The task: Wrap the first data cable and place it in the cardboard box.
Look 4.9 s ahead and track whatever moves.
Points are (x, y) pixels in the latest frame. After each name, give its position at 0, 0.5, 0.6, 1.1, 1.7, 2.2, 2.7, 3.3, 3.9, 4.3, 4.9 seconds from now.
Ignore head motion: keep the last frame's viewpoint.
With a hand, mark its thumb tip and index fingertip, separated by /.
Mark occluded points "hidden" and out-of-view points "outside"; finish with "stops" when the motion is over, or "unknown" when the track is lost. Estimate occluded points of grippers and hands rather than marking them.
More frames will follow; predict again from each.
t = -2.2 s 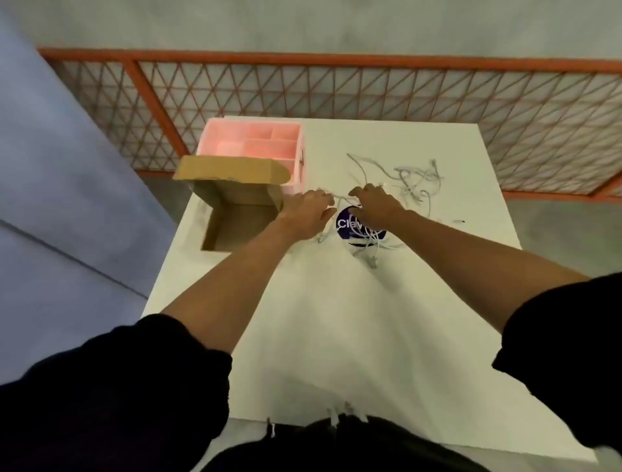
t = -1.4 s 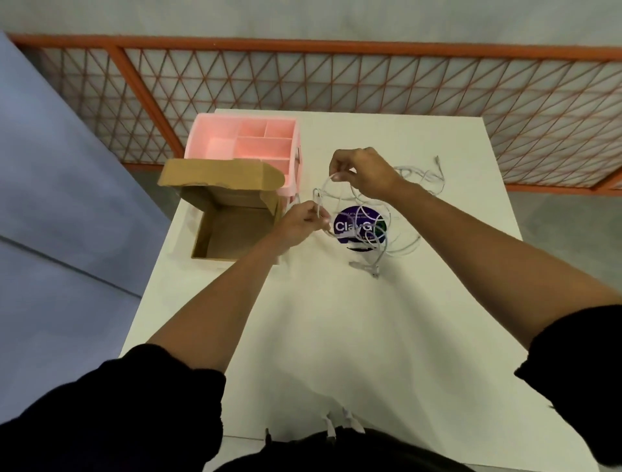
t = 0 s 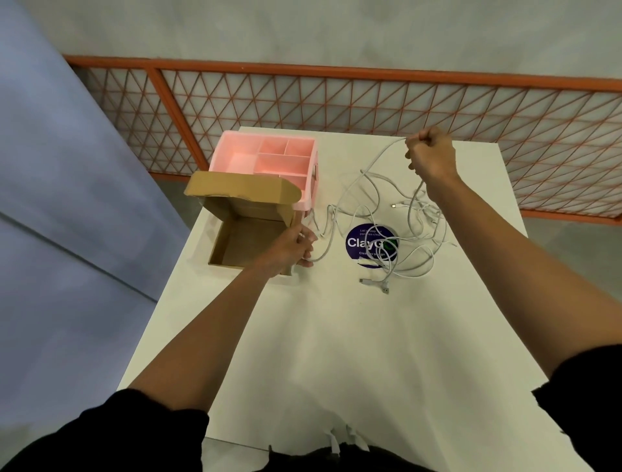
white data cable: (358, 180) (339, 212) (338, 213) (335, 214) (331, 223) (331, 233) (328, 221) (333, 220) (335, 204) (331, 219) (343, 213)
left hand: (315, 237)/(316, 243) (330, 234)/(320, 259) (331, 225)/(321, 253) (345, 210)/(331, 239) (317, 186)/(336, 184) (326, 209)/(341, 228) (320, 213)/(340, 240) (332, 211)/(324, 226) (323, 185)/(350, 186) (320, 184)/(332, 180) (327, 212)/(340, 220)
right hand: (414, 135)/(412, 139) (398, 210)/(399, 213) (392, 226)/(393, 227) (339, 211)/(335, 211) (333, 240)/(333, 253) (333, 227)/(342, 240) (340, 208)/(352, 219) (339, 208)/(349, 215) (343, 207)/(341, 229) (342, 255)/(330, 261) (356, 192)/(374, 207)

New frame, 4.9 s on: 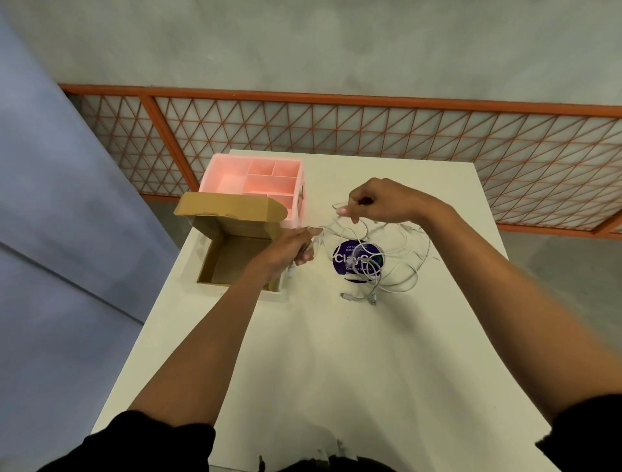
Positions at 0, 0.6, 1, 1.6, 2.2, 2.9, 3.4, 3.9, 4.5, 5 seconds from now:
white data cable: (327, 230) (322, 230) (323, 229) (329, 228) (330, 228) (332, 234) (329, 219) (317, 238) (334, 248) (330, 240)
left hand: (312, 229)/(325, 236) (319, 212)/(311, 228) (319, 208)/(311, 226) (313, 201)/(313, 223) (318, 207)/(320, 225) (323, 215)/(320, 231) (312, 195)/(333, 191) (324, 212)/(334, 211) (335, 242)/(353, 256) (317, 216)/(309, 236)
right hand: (337, 210)/(355, 223) (338, 196)/(337, 214) (336, 203)/(331, 218) (329, 204)/(346, 222) (331, 194)/(351, 217) (333, 194)/(333, 205) (340, 255)/(335, 265) (322, 260)/(330, 280) (348, 235)/(356, 235) (369, 227)/(375, 220)

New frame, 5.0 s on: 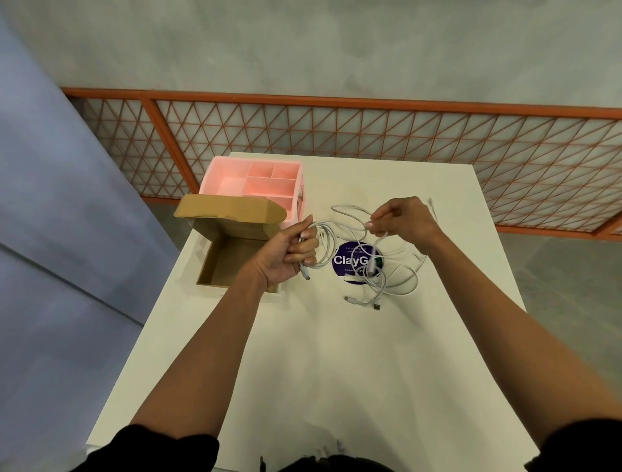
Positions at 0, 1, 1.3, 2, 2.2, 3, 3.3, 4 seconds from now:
left hand: (315, 217)/(307, 237) (317, 212)/(307, 237) (311, 213)/(311, 234) (305, 204)/(310, 226) (310, 209)/(305, 232) (315, 220)/(303, 241) (322, 221)/(306, 241) (328, 222)/(313, 238)
right hand: (367, 229)/(374, 221) (342, 222)/(330, 240) (342, 218)/(333, 233) (335, 225)/(327, 232) (335, 225)/(328, 236) (371, 222)/(365, 219) (365, 214)/(362, 212) (342, 236)/(337, 235)

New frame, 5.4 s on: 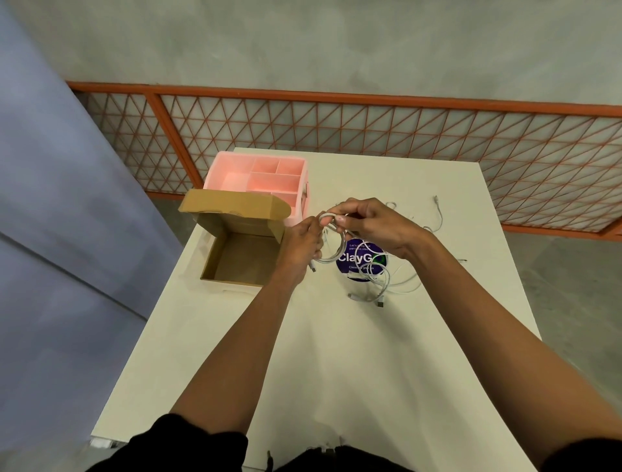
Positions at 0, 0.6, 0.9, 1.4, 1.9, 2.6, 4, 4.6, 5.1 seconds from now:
left hand: (325, 215)/(329, 226) (316, 221)/(322, 238) (315, 216)/(315, 232) (320, 211)/(325, 232) (317, 210)/(314, 227) (313, 208)/(308, 231) (318, 212)/(321, 220) (333, 214)/(336, 221) (326, 217)/(327, 225)
right hand: (337, 219)/(322, 220) (354, 200)/(368, 208) (337, 239)/(346, 236) (333, 239)/(339, 238) (333, 230)/(322, 224) (351, 215)/(338, 217) (368, 218)/(367, 221) (348, 218)/(343, 220) (326, 242)/(325, 243)

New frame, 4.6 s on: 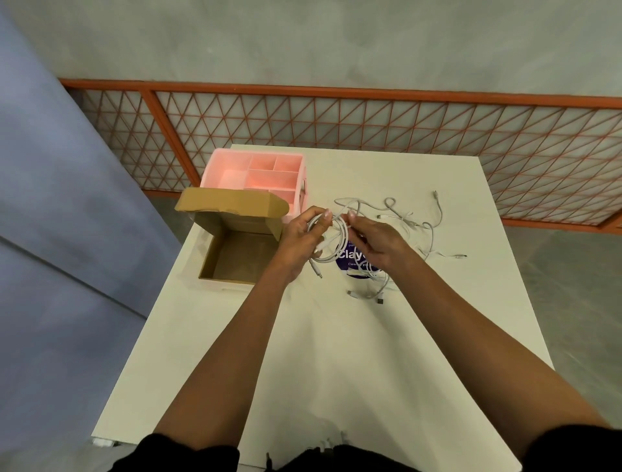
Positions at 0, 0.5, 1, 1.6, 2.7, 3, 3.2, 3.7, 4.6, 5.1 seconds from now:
white data cable: (329, 238) (323, 240) (325, 239) (315, 248) (336, 250) (335, 252) (334, 250) (325, 243) (329, 245) (321, 241)
left hand: (332, 211)/(334, 219) (325, 215)/(325, 223) (328, 212)/(325, 223) (315, 228)/(315, 235) (323, 226)/(324, 244) (344, 239)/(341, 235) (344, 237)/(340, 233) (333, 223)/(330, 218) (334, 227)/(331, 224) (324, 220)/(321, 217)
right hand: (347, 215)/(341, 217) (325, 239)/(324, 241) (332, 245)/(340, 245) (353, 227)/(342, 229) (375, 223)/(368, 220) (375, 221)/(367, 218) (374, 225)/(368, 223) (373, 217)/(363, 225) (339, 230)/(331, 236) (339, 236)/(341, 242)

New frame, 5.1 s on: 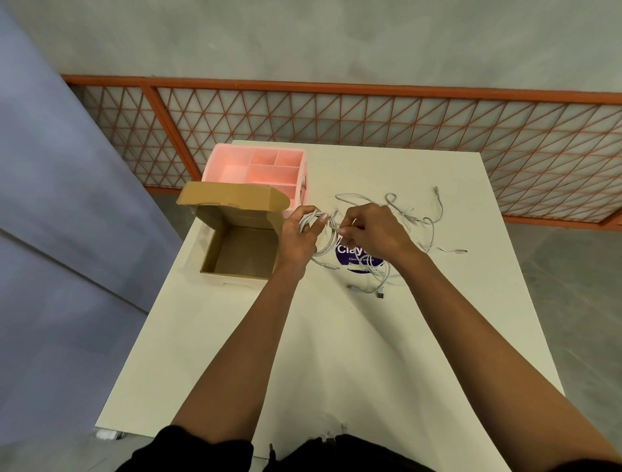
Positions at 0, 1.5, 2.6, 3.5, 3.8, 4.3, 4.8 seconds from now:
white data cable: (322, 235) (329, 237) (335, 238) (336, 233) (334, 232) (330, 228) (334, 233)
left hand: (325, 213)/(322, 211) (340, 224)/(334, 213) (345, 221)/(337, 212) (342, 214)/(354, 208) (332, 206)/(340, 209) (324, 209)/(320, 219) (328, 207)/(334, 230)
right hand: (340, 229)/(342, 235) (369, 233)/(366, 234) (355, 222)/(347, 221) (350, 239)/(345, 228) (349, 241)/(352, 229) (354, 239)/(351, 230) (370, 235)/(365, 230)

